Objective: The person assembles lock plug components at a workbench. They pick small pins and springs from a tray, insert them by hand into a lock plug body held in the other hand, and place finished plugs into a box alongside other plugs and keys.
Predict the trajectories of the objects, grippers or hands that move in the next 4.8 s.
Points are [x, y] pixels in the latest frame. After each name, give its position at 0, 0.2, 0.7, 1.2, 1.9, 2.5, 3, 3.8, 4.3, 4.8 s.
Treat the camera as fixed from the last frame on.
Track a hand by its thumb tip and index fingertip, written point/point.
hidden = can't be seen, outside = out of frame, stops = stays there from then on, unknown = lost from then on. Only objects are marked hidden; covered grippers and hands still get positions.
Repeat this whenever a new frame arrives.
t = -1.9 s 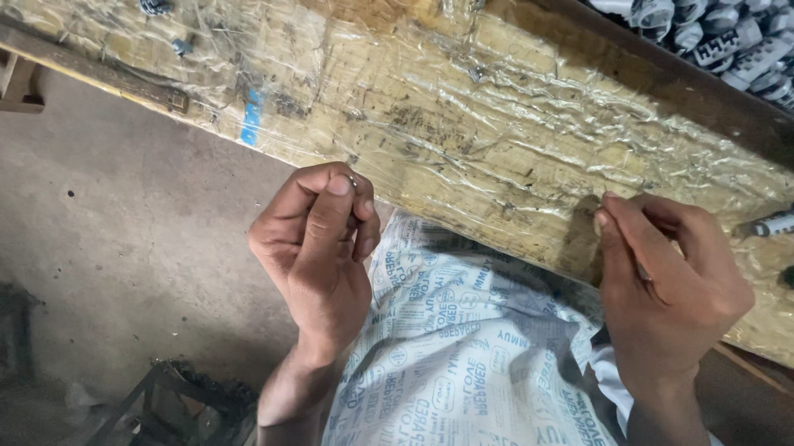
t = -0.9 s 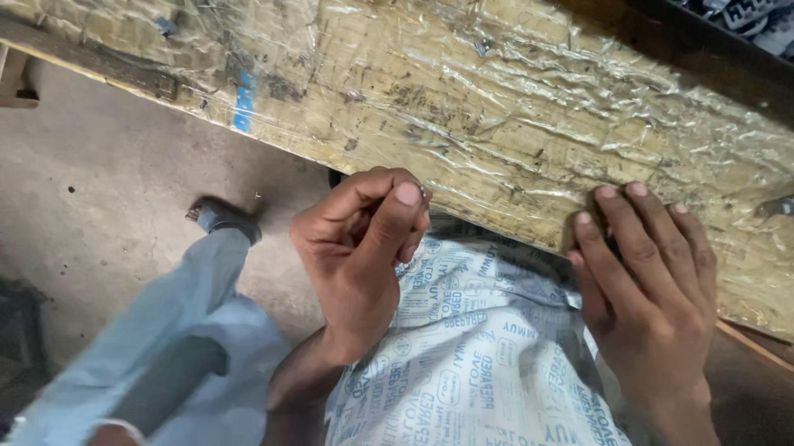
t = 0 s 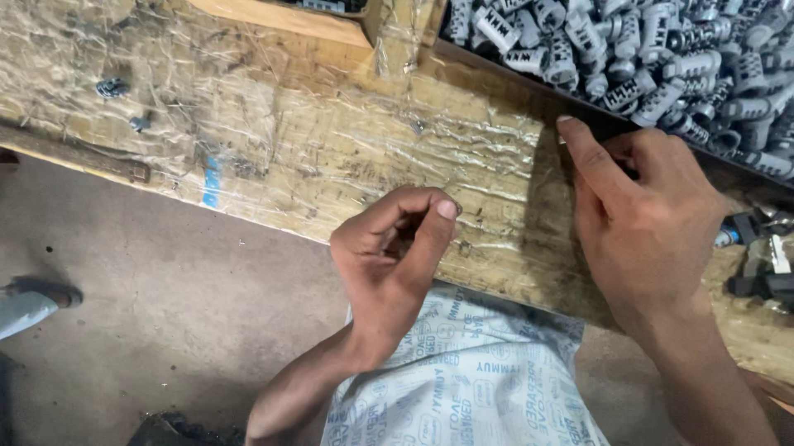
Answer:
grey slotted lock plug: hidden hidden hidden hidden hidden hidden hidden outside [683, 97] [636, 282]
tiny metal lock shutter: [459, 208] [467, 209] [510, 237] [554, 268] hidden hidden [553, 277] hidden hidden [646, 271]
left hand: [445, 208]/[453, 213] [453, 205]/[460, 212] [478, 221]/[483, 225] [542, 271]/[546, 262] [497, 251]/[503, 250] [469, 224]/[478, 230] [540, 274]/[550, 277] [545, 217]/[549, 224] [541, 206]/[554, 220] [631, 255]/[629, 276]
right hand: [586, 157]/[571, 124] [578, 168]/[553, 116] [548, 183]/[543, 156] [577, 275]/[555, 274] [553, 186]/[558, 151] [499, 160]/[501, 125] [549, 290]/[566, 284] outside outside [628, 290]/[643, 266]

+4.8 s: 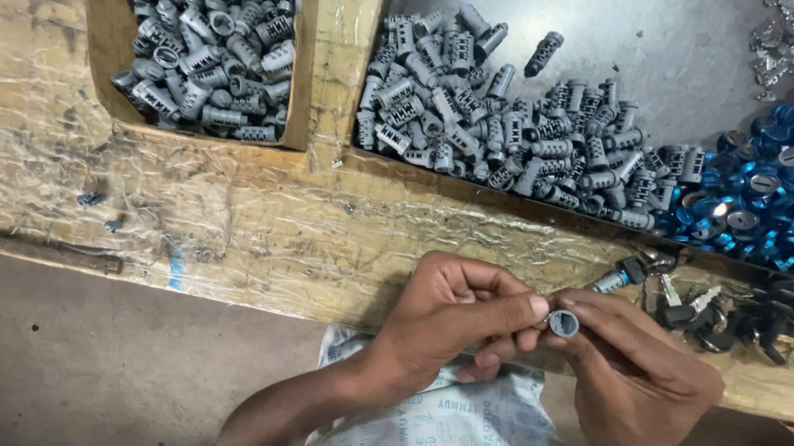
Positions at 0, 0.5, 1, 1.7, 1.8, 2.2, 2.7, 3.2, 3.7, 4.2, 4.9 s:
grey slotted lock plug: [563, 323] [539, 323] [503, 324] [494, 293] [494, 290] [498, 298] [547, 332] [497, 396] [463, 300] [504, 297] [500, 318]
blue-capped lock plug with keys: [618, 278] [618, 278] [618, 278] [618, 278] [618, 278] [618, 278] [618, 278] [618, 278] [618, 278] [553, 296] [546, 309]
blue lock cap: hidden hidden hidden hidden hidden [678, 108] [556, 328] [505, 312] [465, 298] [508, 300] [512, 322]
left hand: [529, 306]/[537, 323] [531, 317]/[521, 318] [488, 314]/[486, 303] [486, 299]/[486, 290] [490, 296]/[490, 287] [490, 298]/[493, 294] [534, 341]/[532, 330] [514, 387]/[525, 373] [475, 301]/[468, 284] [512, 309]/[519, 297] [491, 342]/[501, 321]
right hand: [562, 330]/[570, 307] [540, 332]/[552, 305] [502, 344]/[527, 330] [733, 166]/[771, 152] [732, 158]/[756, 148] [730, 118]/[746, 92] [567, 323]/[586, 311] [492, 395]/[526, 369] [673, 262]/[706, 264] [577, 335]/[588, 313] [516, 328]/[535, 315]

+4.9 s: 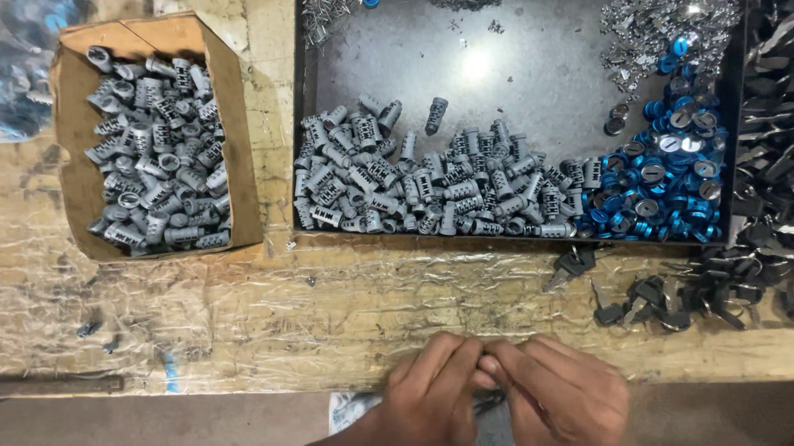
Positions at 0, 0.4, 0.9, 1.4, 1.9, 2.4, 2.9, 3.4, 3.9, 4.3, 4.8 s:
blue-capped lock plug with keys: [518, 325] [517, 333] [624, 283] [735, 231] hidden hidden hidden hidden hidden hidden hidden
tiny metal lock shutter: hidden hidden hidden hidden hidden hidden [506, 340] [506, 330] [506, 320] [506, 311] [482, 315]
left hand: [476, 370]/[477, 348] [497, 367]/[496, 337] [343, 250]/[322, 230] [313, 248]/[299, 214] [307, 246]/[305, 220] [316, 277]/[310, 251] [489, 344]/[499, 345] [479, 319]/[472, 316] [468, 303]/[474, 306] [494, 311]/[490, 307] [469, 305]/[473, 310]
right hand: [490, 351]/[499, 336] [535, 367]/[503, 335] [676, 134]/[681, 102] [759, 234]/[763, 236] [663, 104]/[672, 87] [667, 121]/[671, 112] [544, 363]/[521, 339] [469, 75]/[465, 61] [491, 201]/[497, 229] [549, 317]/[549, 310] [515, 305]/[522, 278]

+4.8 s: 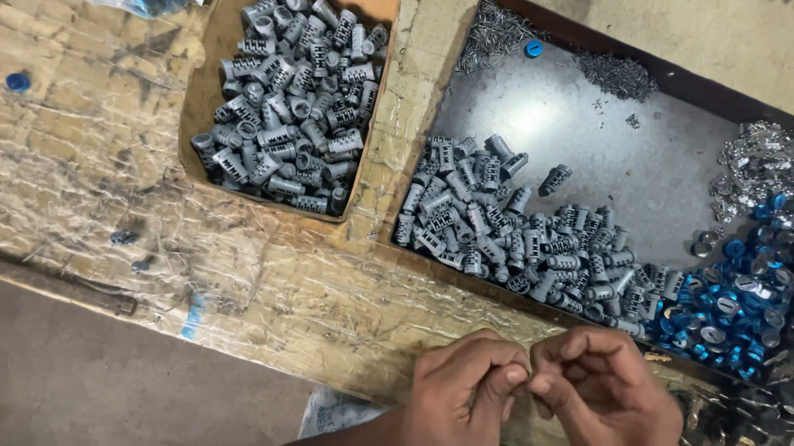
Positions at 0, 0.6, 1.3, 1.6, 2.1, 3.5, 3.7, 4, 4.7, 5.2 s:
grey slotted lock plug: [555, 180] [555, 180] [555, 180] [555, 180] [555, 180] [558, 404] [553, 403] [555, 406] [504, 373] [520, 382]
tiny metal lock shutter: [530, 377] hidden hidden [568, 389] [541, 378] [559, 390] hidden hidden hidden hidden
left hand: [520, 362]/[520, 367] [514, 364]/[510, 367] [538, 361]/[545, 365] [552, 377]/[565, 379] [538, 380]/[546, 381] [546, 386]/[542, 398] [550, 392]/[547, 401] [549, 398]/[539, 396] [502, 375]/[500, 369] [520, 378]/[511, 373]
right hand: [545, 373]/[560, 350] [652, 133]/[617, 119] [558, 373]/[572, 366] [550, 416]/[562, 416] [570, 413]/[567, 385] [563, 417]/[571, 391] [557, 423]/[566, 392] [551, 417]/[567, 390] [719, 275]/[733, 269] [669, 273]/[664, 238]

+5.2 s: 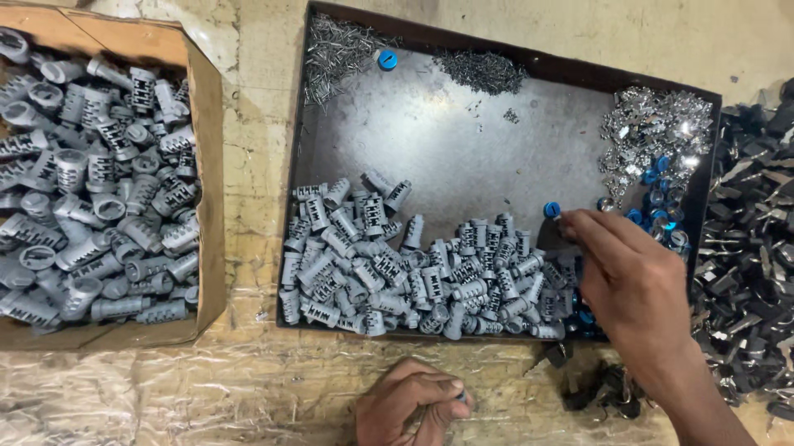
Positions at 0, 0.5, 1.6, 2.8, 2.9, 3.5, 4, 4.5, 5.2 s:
grey slotted lock plug: [463, 396] [483, 417] [406, 408] hidden hidden [471, 391] [477, 393] stops
blue lock cap: [552, 211] [515, 398] [407, 403] [442, 445] [449, 441] [469, 416] [488, 393] stops
pair of black-headed keys: [557, 353] [557, 353] [548, 345] outside [464, 445] [497, 367] [503, 376] stops
left hand: [464, 389]/[453, 388] [477, 421]/[469, 412] [416, 411]/[410, 388] outside/[447, 436] [435, 445]/[452, 420] [464, 430]/[490, 388] [471, 402]/[470, 393] [501, 417]/[507, 419] [351, 361]/[358, 357]
right hand: [577, 247]/[565, 216] [520, 383]/[520, 372] [549, 365]/[531, 341] outside outside/[478, 442] [636, 279]/[636, 265] [621, 222]/[637, 217] [508, 435]/[522, 414] [730, 251]/[738, 245]

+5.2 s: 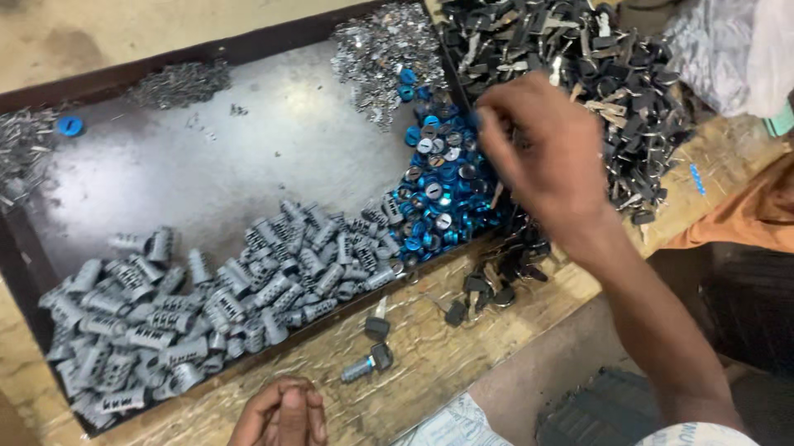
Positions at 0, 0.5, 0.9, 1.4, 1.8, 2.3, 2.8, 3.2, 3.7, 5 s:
tiny metal lock shutter: hidden hidden hidden hidden hidden [393, 363] [407, 376] hidden hidden [388, 349]
left hand: [294, 393]/[301, 385] [329, 384]/[326, 382] [367, 357]/[365, 357] [395, 350]/[389, 350] [392, 350]/[387, 352] [379, 367]/[392, 376] [396, 379]/[403, 382] [381, 358]/[386, 366] [344, 363]/[348, 358] [370, 357]/[385, 342]
right hand: [500, 116]/[501, 107] [740, 21]/[740, 15] unknown

